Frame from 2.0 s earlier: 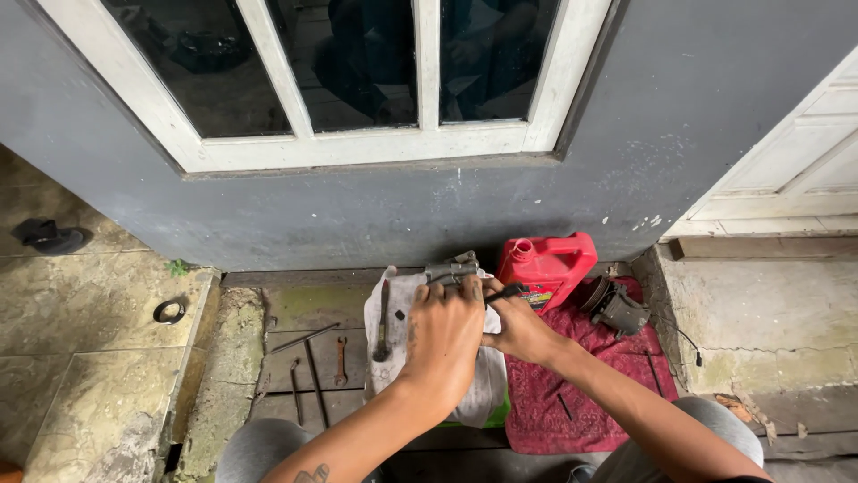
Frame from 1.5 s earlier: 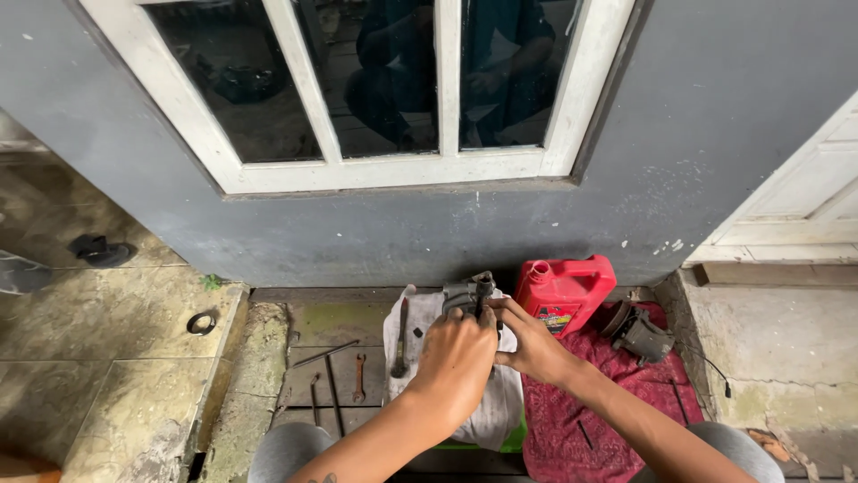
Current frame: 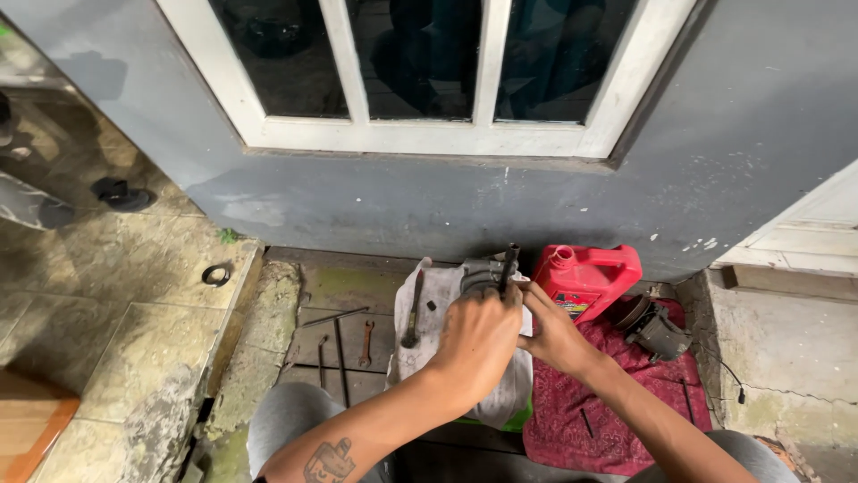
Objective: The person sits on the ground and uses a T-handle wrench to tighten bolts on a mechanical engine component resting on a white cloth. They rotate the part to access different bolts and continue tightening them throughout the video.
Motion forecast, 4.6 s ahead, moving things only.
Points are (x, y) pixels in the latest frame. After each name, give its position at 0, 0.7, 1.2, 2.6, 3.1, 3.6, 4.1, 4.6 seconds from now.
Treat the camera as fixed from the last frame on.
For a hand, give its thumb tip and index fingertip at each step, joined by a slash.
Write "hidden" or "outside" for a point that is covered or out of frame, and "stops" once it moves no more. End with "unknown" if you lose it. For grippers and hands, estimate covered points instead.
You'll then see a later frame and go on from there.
black T-handle socket wrench: (501, 293) (506, 315) (498, 304) (506, 303) (498, 307) (505, 313) (509, 295) (496, 312)
left hand: (487, 327)/(499, 287) (495, 314)/(490, 303) (489, 311)/(503, 279) (480, 320)/(511, 278) (492, 327)/(504, 285) (486, 323)/(484, 306) (494, 307)/(503, 272) (475, 321)/(496, 290)

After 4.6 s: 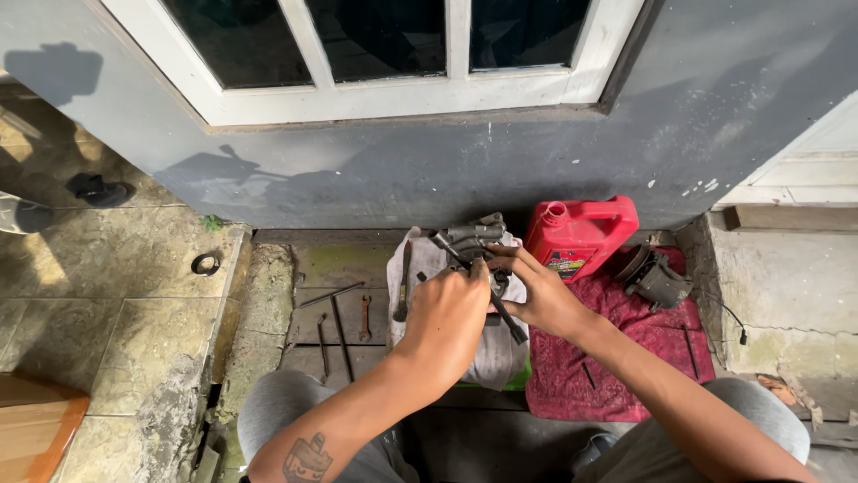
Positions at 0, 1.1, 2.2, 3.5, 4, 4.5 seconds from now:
black T-handle socket wrench: (480, 284) (470, 274) (469, 278) (475, 270) (481, 278) (481, 261)
left hand: (458, 295)/(479, 261) (462, 295)/(480, 257) (465, 285)/(479, 247) (470, 284)/(495, 235) (458, 290)/(474, 266) (476, 283)/(470, 251)

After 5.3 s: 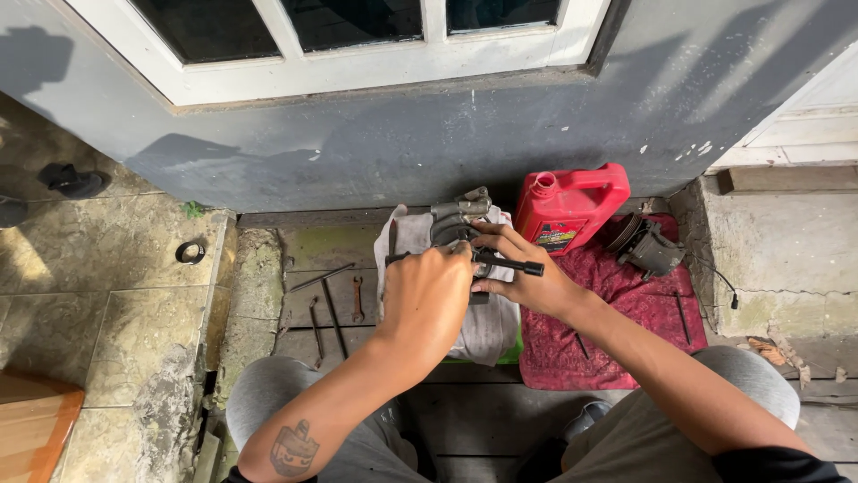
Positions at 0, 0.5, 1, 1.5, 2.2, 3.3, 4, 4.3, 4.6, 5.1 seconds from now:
left hand: (465, 270)/(460, 253) (472, 252)/(459, 228) (446, 270)/(465, 235) (471, 262)/(453, 258) (456, 282)/(474, 256) (459, 254)/(480, 254) (438, 263)/(457, 242) (467, 269)/(455, 255) (461, 258)/(458, 227) (439, 277)/(459, 236)

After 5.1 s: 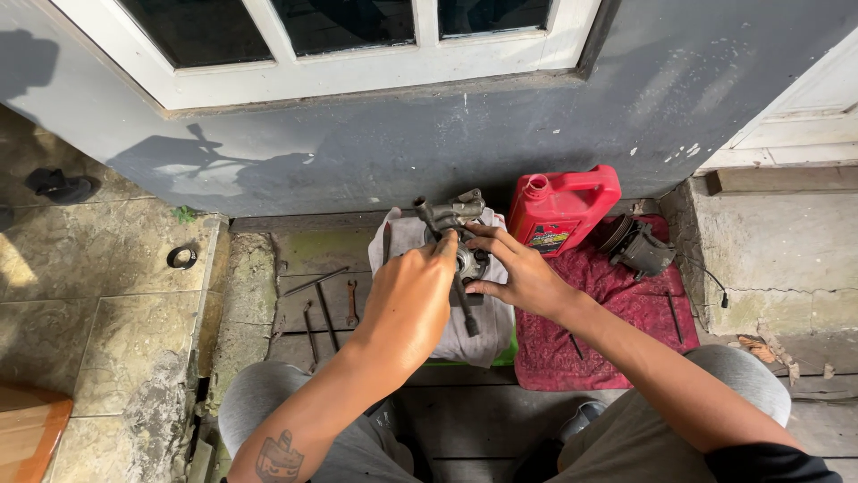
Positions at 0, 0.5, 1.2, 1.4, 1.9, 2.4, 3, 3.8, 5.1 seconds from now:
left hand: (431, 277)/(451, 235) (465, 264)/(440, 258) (434, 273)/(459, 220) (431, 269)/(448, 224) (449, 264)/(435, 263) (437, 275)/(459, 245) (446, 275)/(445, 262) (446, 277)/(462, 250) (442, 255)/(461, 230)

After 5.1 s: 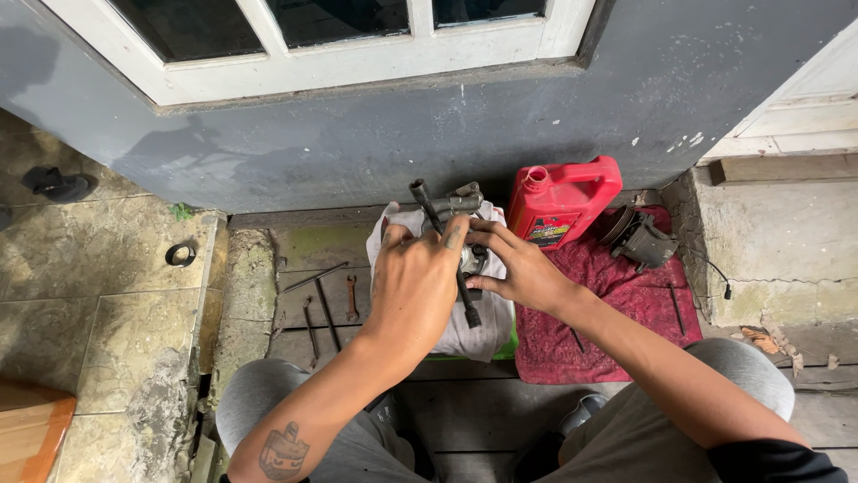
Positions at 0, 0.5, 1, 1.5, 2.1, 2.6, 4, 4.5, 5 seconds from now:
left hand: (440, 251)/(459, 225) (450, 260)/(450, 236) (441, 256)/(455, 225) (430, 273)/(448, 237) (434, 253)/(443, 208) (451, 269)/(456, 237) (444, 265)/(454, 230) (457, 250)/(442, 211) (451, 270)/(458, 236)

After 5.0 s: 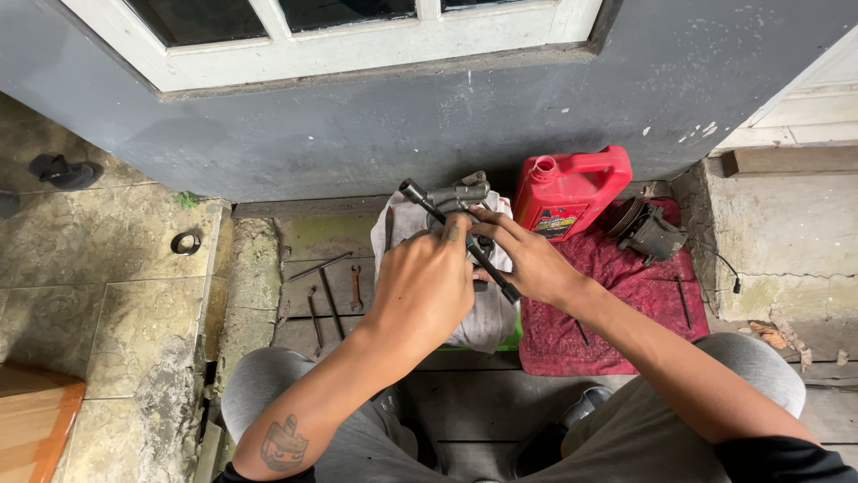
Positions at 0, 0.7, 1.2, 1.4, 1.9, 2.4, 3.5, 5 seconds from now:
left hand: (456, 260)/(464, 225) (451, 234)/(456, 203) (435, 249)/(458, 212) (454, 255)/(447, 225) (447, 249)/(464, 212) (446, 263)/(478, 228) (453, 244)/(463, 229) (462, 256)/(462, 240)

